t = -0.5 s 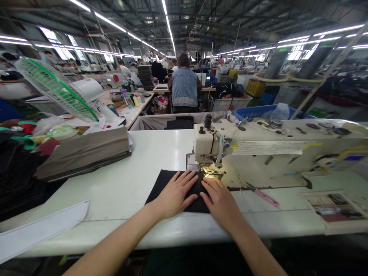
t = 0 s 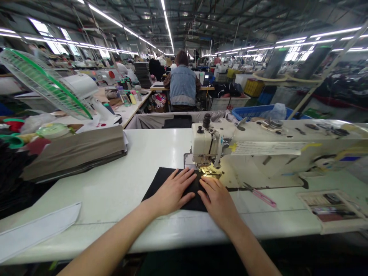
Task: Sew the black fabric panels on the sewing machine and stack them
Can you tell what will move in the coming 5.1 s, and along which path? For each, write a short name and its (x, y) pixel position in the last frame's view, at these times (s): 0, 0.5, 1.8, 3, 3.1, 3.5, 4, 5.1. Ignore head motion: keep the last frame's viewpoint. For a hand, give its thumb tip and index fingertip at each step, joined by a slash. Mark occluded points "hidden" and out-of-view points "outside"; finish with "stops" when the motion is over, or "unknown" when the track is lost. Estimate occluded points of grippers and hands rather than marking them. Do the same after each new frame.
black fabric panel: (175, 187) (176, 185) (174, 159) (176, 187) (179, 186) (181, 191) (180, 189) (176, 182)
left hand: (194, 195)/(198, 176) (191, 214)/(205, 203) (191, 180)/(198, 171) (160, 178)/(171, 165) (163, 188)/(173, 177) (175, 199)/(176, 180) (194, 195)/(198, 176) (192, 218)/(204, 202)
right hand: (201, 191)/(197, 181) (206, 207)/(199, 196) (204, 188)/(201, 182) (210, 188)/(206, 187) (208, 186)/(204, 186) (194, 197)/(191, 183) (201, 194)/(198, 182) (207, 214)/(201, 201)

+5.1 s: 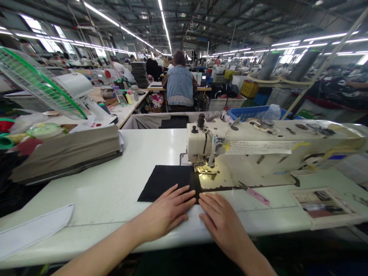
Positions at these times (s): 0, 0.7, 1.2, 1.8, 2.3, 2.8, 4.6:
black fabric panel: (172, 182) (171, 159) (170, 159) (167, 167) (172, 180) (171, 177) outside
black fabric panel: (72, 143) (72, 143) (72, 143) (72, 143) (72, 143) (72, 143) (58, 150)
left hand: (187, 217)/(199, 202) (186, 178)/(193, 170) (186, 178)/(192, 170) (183, 193)/(187, 175) (168, 203)/(159, 181) (152, 226)/(148, 201) (97, 149)/(96, 148)
right hand: (202, 213)/(196, 201) (197, 185)/(194, 180) (199, 190)/(195, 181) (205, 186)/(202, 188) (182, 188)/(177, 184) (154, 177)/(148, 169) unknown

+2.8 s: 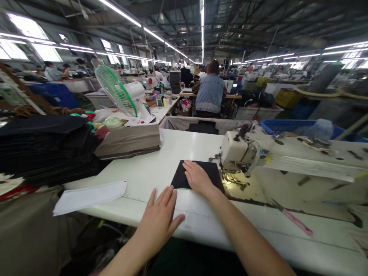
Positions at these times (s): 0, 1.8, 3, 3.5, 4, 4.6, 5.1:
black fabric panel: (198, 176) (79, 127) stops
black fabric panel: (130, 135) (125, 137) hidden (207, 196) (211, 202) (210, 201) (208, 202)
left hand: (184, 215)/(181, 192) (147, 140)/(145, 140) unknown

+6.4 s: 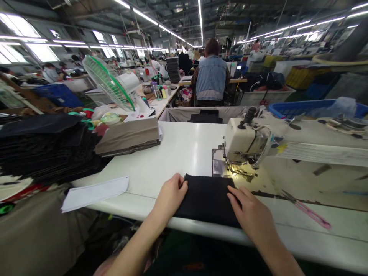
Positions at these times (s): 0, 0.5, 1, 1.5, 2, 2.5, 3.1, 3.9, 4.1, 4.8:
black fabric panel: (207, 199) (206, 200) (215, 202) (203, 181) (203, 179) (205, 176) (204, 157) (204, 150) (202, 150) (204, 167)
left hand: (183, 182)/(183, 187) (188, 184)/(195, 178) (207, 201)/(212, 184) (224, 193)/(226, 173) (224, 191)/(228, 172) (221, 206)/(236, 197) (221, 186)/(230, 177) (220, 173)/(225, 164) (218, 170)/(220, 156) (189, 163)/(196, 148)
right hand: (232, 193)/(229, 188) (230, 193)/(216, 185) (232, 204)/(224, 188) (232, 186)/(226, 176) (232, 185)/(226, 174) (237, 205)/(229, 192) (234, 181)/(229, 176) (235, 188)/(230, 178) (236, 188)/(231, 180) (240, 189)/(234, 184)

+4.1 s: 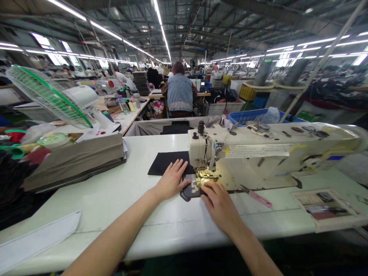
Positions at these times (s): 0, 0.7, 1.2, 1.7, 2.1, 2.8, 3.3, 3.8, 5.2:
black fabric panel: (171, 163) (174, 181) (178, 195) (178, 191) (179, 189) (177, 170) (172, 162) (166, 165) outside
black fabric panel: (78, 150) (78, 150) (78, 150) (78, 150) (78, 150) (78, 150) (78, 150) (78, 150) (69, 161)
left hand: (189, 181)/(190, 166) (159, 180)/(164, 163) (190, 199)/(194, 184) (193, 198)/(197, 181) (192, 196)/(196, 179) (191, 196)/(199, 186) (190, 183)/(196, 175) (190, 184)/(196, 174) (112, 153)/(108, 156)

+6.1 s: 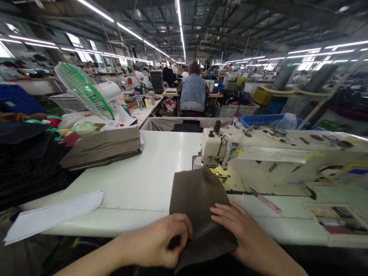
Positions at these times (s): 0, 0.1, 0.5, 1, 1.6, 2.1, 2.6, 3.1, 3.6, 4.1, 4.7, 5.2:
black fabric panel: (201, 213) (204, 214) (199, 191) (197, 201) (200, 201) (200, 202) (193, 203) (194, 203) (193, 203) (187, 182) (187, 182) (188, 170)
left hand: (176, 250)/(181, 252) (173, 234)/(173, 234) (182, 175)/(181, 184) (180, 194)/(177, 195) (181, 192)/(176, 195) (181, 191)/(176, 194) (172, 189)/(170, 194) (182, 195)/(193, 191) (198, 202)/(202, 184) (202, 193)/(205, 175) (200, 194)/(206, 180) (200, 202)/(209, 192)
right hand: (225, 238)/(208, 219) (229, 235)/(212, 226) (213, 193)/(209, 190) (214, 195)/(210, 191) (217, 197)/(214, 196) (217, 196)/(214, 195) (217, 196)/(214, 197) (209, 196)/(198, 187) (214, 203)/(207, 192) (208, 187)/(204, 180) (210, 190)/(204, 183) (211, 195)/(207, 190)

